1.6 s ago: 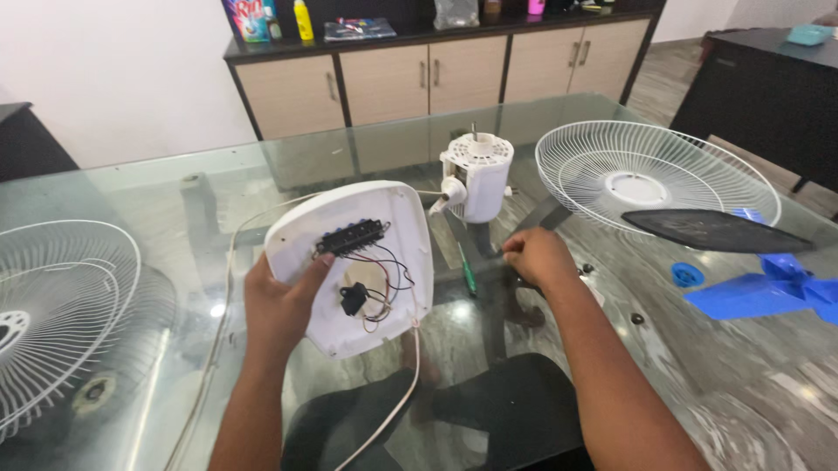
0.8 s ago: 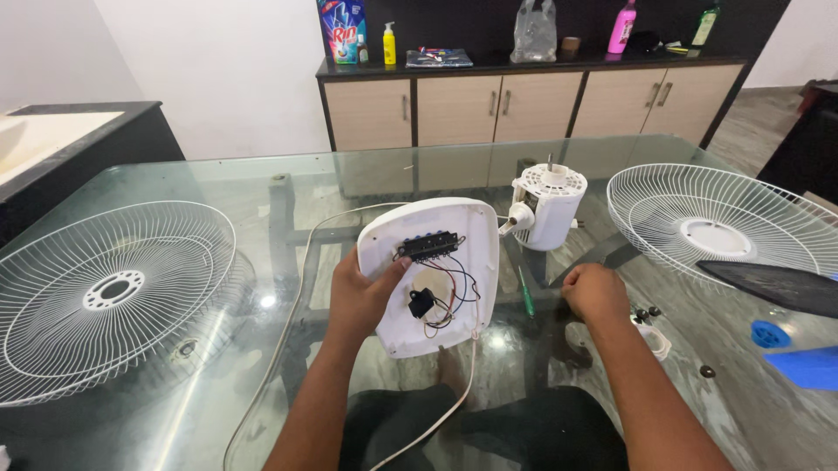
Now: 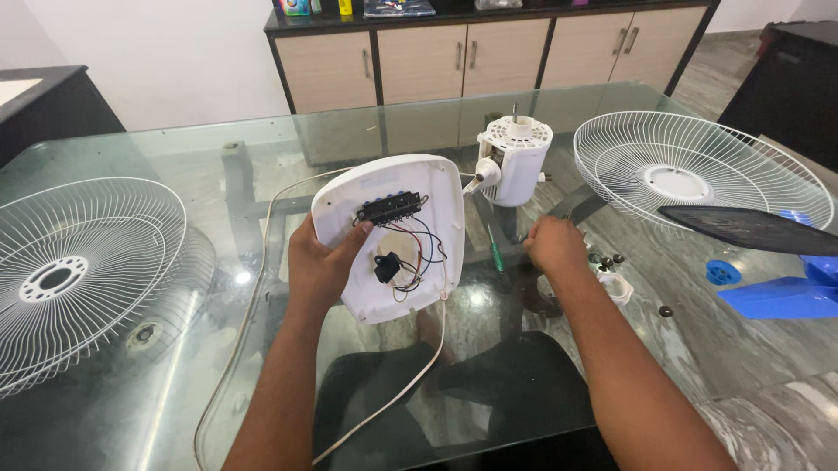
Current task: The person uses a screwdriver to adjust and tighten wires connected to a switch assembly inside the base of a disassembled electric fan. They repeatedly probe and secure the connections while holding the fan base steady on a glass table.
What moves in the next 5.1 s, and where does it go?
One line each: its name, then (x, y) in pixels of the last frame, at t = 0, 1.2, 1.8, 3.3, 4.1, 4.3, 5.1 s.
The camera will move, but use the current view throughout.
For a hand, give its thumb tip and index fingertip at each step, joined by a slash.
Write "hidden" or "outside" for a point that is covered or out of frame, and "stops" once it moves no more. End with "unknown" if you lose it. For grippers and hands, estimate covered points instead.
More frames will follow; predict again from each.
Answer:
right hand: (527, 243)/(534, 237) (350, 222)/(350, 211) (358, 218)/(358, 211) (353, 221)/(342, 202) (358, 217)/(352, 198) (354, 217)/(352, 199) (363, 214)/(360, 198)

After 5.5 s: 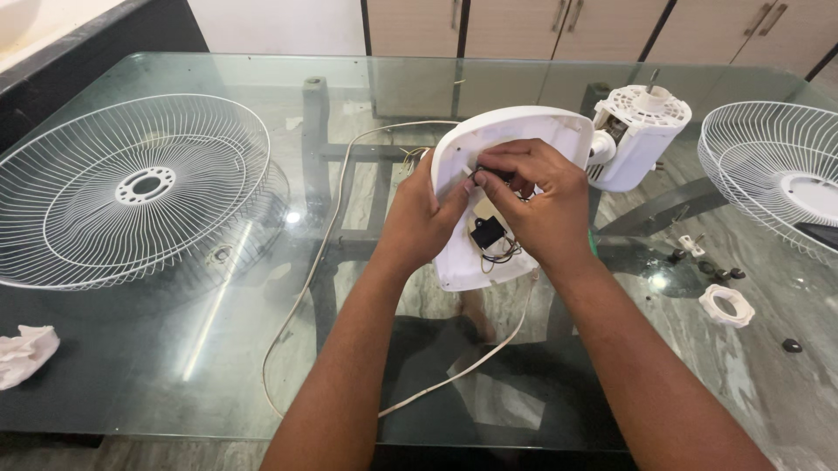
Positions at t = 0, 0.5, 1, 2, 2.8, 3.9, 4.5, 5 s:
green-handled screwdriver: (593, 243) (593, 243) (599, 220) (611, 172) (525, 217) (514, 220) stops
right hand: (478, 178)/(481, 156) (476, 179)/(492, 159) (528, 172)/(531, 157) (610, 179)/(625, 171) (530, 228)/(542, 216) (511, 229)/(530, 219) stops

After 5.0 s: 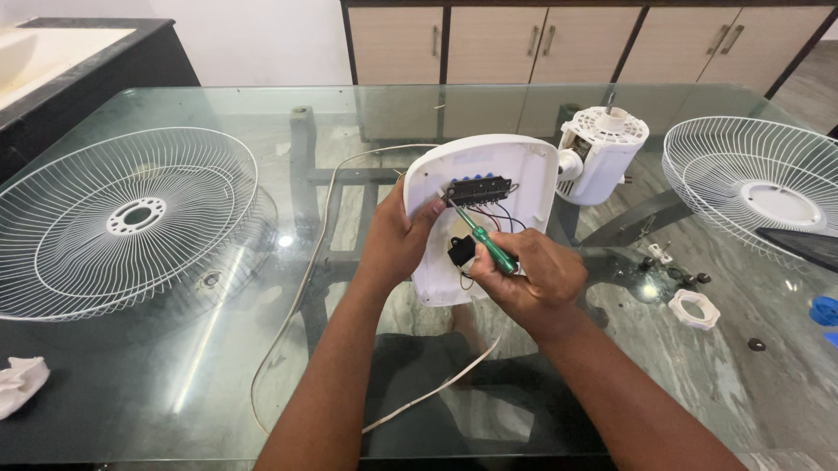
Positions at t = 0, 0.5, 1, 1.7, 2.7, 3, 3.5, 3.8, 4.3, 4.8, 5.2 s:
green-handled screwdriver: (482, 235) (480, 236) (481, 234) (492, 230) (491, 223) (494, 225) (498, 215) (503, 218) (503, 223) (507, 217) (502, 214)
left hand: (440, 201)/(428, 176) (439, 201)/(430, 175) (442, 203)/(432, 176) (444, 206)/(433, 182) (435, 208)/(424, 177) (435, 209)/(426, 177) (432, 227)/(429, 173) stops
right hand: (477, 245)/(495, 237) (477, 245)/(489, 239) (477, 242)/(489, 229) (496, 232)/(502, 223) (493, 237)/(500, 218) (488, 229)/(493, 217) (493, 227)/(505, 211) (495, 218)/(506, 214) (495, 221)/(508, 229) (508, 212)/(518, 220) (498, 229)/(510, 214)

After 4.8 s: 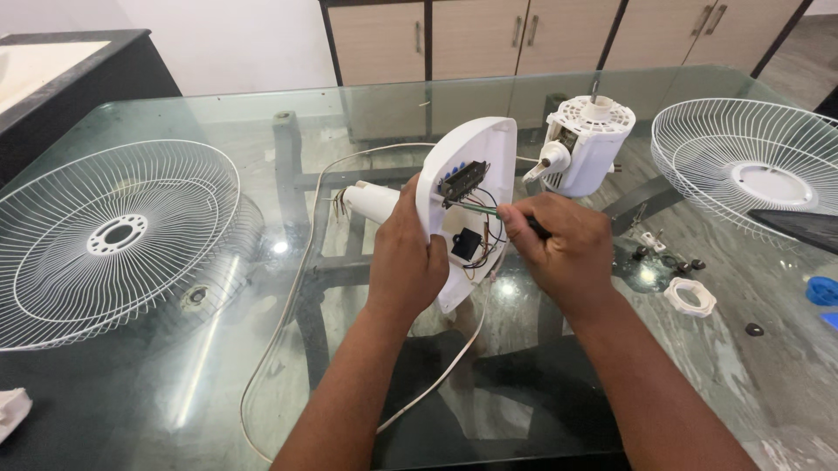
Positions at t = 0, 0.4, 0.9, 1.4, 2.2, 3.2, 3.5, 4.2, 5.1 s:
right hand: (501, 208)/(512, 215) (493, 226)/(504, 209) (490, 227)/(501, 212) (488, 232)/(499, 206) (483, 226)/(497, 208) (488, 230)/(497, 214) (486, 222)/(493, 219) (491, 228)/(499, 208) (488, 235)/(500, 218)

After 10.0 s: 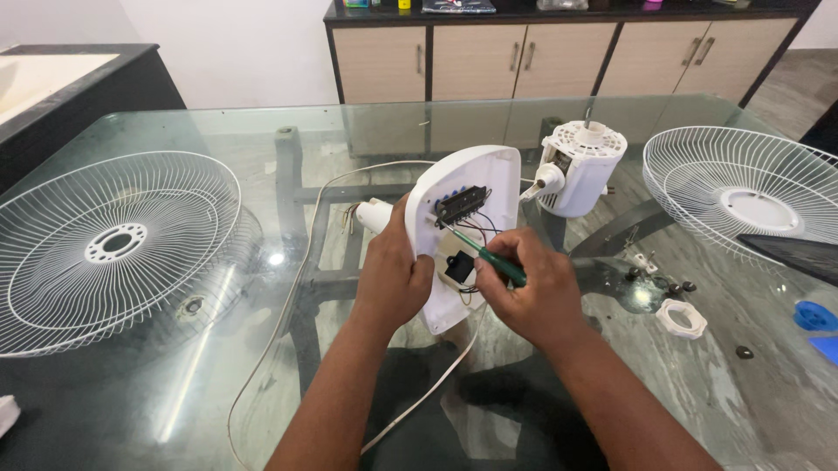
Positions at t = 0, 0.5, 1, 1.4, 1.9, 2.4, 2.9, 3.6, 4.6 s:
right hand: (479, 260)/(494, 246) (493, 239)/(493, 246) (488, 254)/(502, 241) (485, 252)/(490, 244) (485, 262)/(500, 249) (484, 257)/(489, 242) (488, 257)/(500, 248) (489, 246)/(494, 251) (492, 252)/(500, 254)

